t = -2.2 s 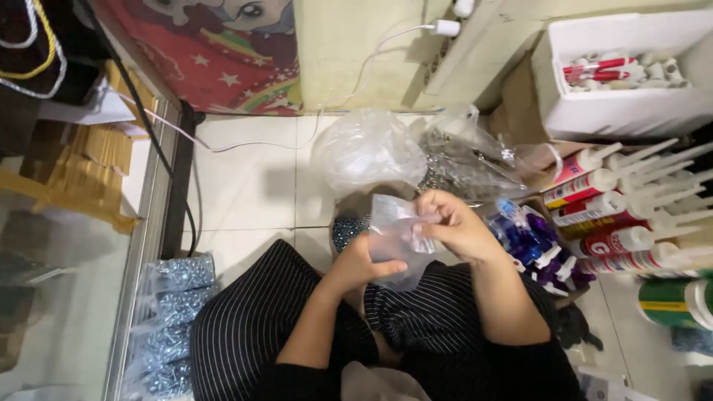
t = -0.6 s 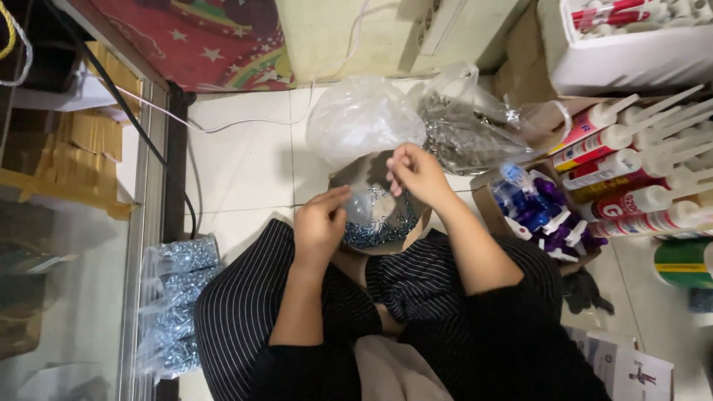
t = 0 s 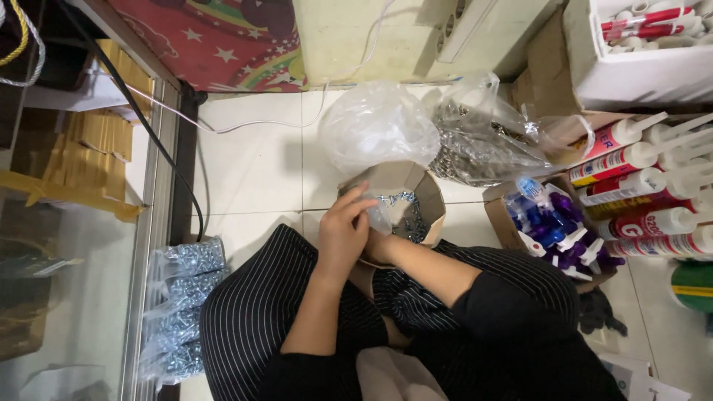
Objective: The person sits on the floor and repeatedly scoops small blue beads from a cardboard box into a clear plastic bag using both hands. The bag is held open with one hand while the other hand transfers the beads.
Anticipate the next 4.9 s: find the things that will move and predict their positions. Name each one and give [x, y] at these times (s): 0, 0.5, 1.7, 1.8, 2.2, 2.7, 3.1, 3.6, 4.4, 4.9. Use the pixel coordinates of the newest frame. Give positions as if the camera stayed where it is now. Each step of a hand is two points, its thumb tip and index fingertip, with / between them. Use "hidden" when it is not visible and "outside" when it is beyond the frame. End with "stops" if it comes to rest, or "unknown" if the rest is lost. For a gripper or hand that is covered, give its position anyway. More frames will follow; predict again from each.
left hand: [365, 211]/[378, 200] [363, 212]/[377, 199] [378, 223]/[385, 198] [380, 225]/[384, 198] [379, 226]/[381, 199] [376, 227]/[379, 200] [376, 227]/[379, 201] [370, 227]/[377, 211] [376, 229]/[382, 210] [361, 225]/[365, 202]
right hand: [355, 247]/[357, 239] [364, 259]/[369, 250] [384, 209]/[382, 208] [385, 208]/[382, 208] [383, 211]/[380, 212] [383, 217]/[379, 216] [382, 223]/[374, 218] [382, 225]/[373, 220] [384, 226]/[373, 211] [402, 211]/[399, 209]

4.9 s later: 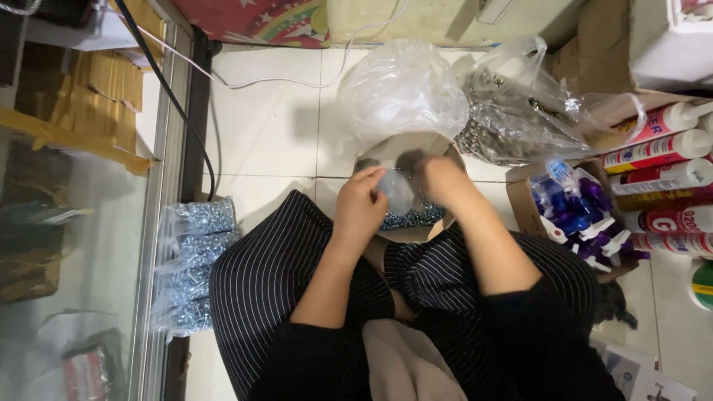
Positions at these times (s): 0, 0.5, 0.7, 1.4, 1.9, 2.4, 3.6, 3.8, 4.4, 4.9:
left hand: [379, 196]/[385, 172] [372, 193]/[384, 178] [372, 194]/[385, 189] [388, 201]/[397, 184] [387, 201]/[399, 186] [385, 198]/[393, 175] [381, 198]/[388, 174] [374, 198]/[381, 171] stops
right hand: [421, 184]/[418, 182] [392, 226]/[394, 220] [398, 223]/[400, 218] [399, 191]/[390, 177] [398, 193]/[392, 179] [400, 185]/[393, 176] [413, 163]/[403, 154] [402, 191]/[399, 186] [395, 232]/[405, 217] [392, 187]/[382, 177]

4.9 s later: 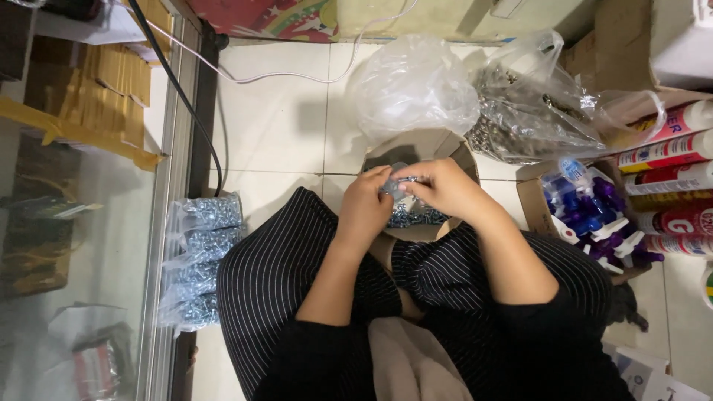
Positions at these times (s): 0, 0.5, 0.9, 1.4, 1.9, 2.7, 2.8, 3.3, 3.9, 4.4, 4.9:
handful of small blue metallic beads: [410, 179] [410, 179] [399, 175] hidden hidden hidden hidden hidden hidden hidden [397, 166]
right hand: [402, 185]/[392, 175] [399, 185]/[390, 166] [397, 187]/[392, 164] [385, 178]/[381, 163] [563, 281]/[575, 270] [404, 226]/[402, 221] [406, 226]/[403, 221] [404, 188]/[391, 189] [407, 215]/[408, 214] [412, 211]/[410, 212] [393, 169]/[389, 169]

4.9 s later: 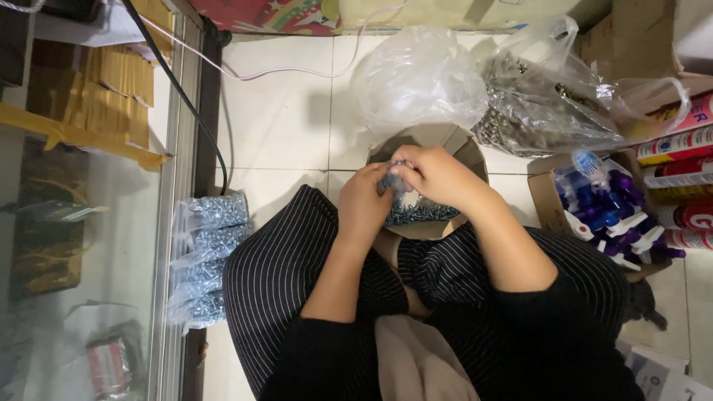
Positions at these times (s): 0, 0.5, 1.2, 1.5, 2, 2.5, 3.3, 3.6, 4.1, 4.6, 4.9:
right hand: [396, 168]/[392, 168] [403, 152]/[398, 148] [412, 214]/[414, 215] [420, 203]/[408, 207] [391, 172]/[387, 161] [411, 214]/[414, 201] [417, 194]/[413, 198] [397, 180]/[395, 179] [411, 155]/[401, 158] [407, 221]/[408, 201] [403, 214]/[403, 211]

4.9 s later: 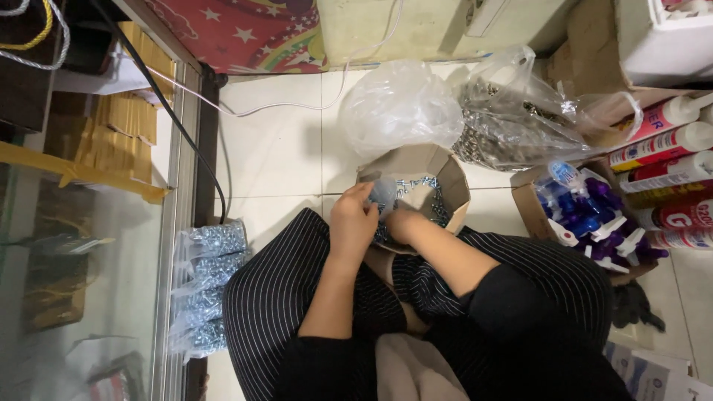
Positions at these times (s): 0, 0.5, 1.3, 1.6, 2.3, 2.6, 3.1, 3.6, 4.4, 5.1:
handful of small blue metallic beads: hidden [392, 191] hidden hidden hidden hidden hidden hidden hidden [404, 221]
left hand: [374, 205]/[370, 183] [380, 206]/[377, 183] [376, 209]/[375, 186] [375, 207]/[373, 183] [374, 204]/[372, 183] [377, 205]/[373, 183] [381, 205]/[377, 184] [379, 207]/[377, 189] [367, 193]/[359, 169] [378, 201]/[380, 179]
right hand: [395, 232]/[396, 230] [390, 201]/[387, 190] [417, 206]/[410, 189] [413, 219]/[415, 190] [415, 237]/[412, 224] [418, 207]/[411, 202] [391, 193]/[376, 191] [384, 189]/[367, 185] [384, 230]/[379, 213] [410, 234]/[405, 237]

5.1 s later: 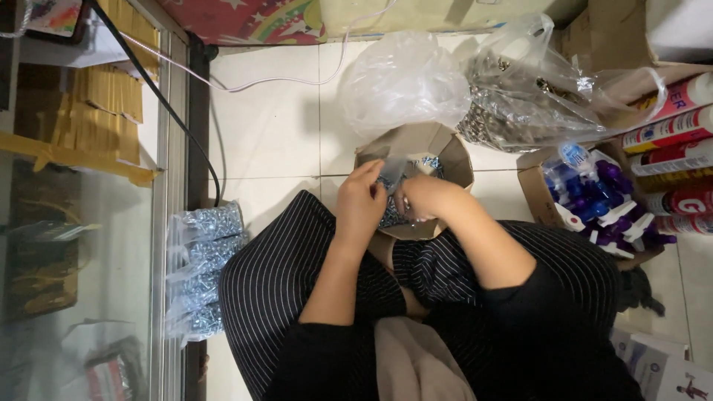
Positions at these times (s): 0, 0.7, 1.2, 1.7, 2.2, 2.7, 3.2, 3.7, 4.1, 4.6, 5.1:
right hand: [411, 217]/[406, 220] [402, 168]/[396, 171] [389, 155]/[381, 154] [401, 140]/[388, 140] [395, 216]/[401, 209] [395, 210]/[394, 212] [398, 176]/[392, 169] [388, 172]/[380, 161] [415, 218]/[409, 176] [398, 231]/[390, 209] [412, 222]/[412, 217]

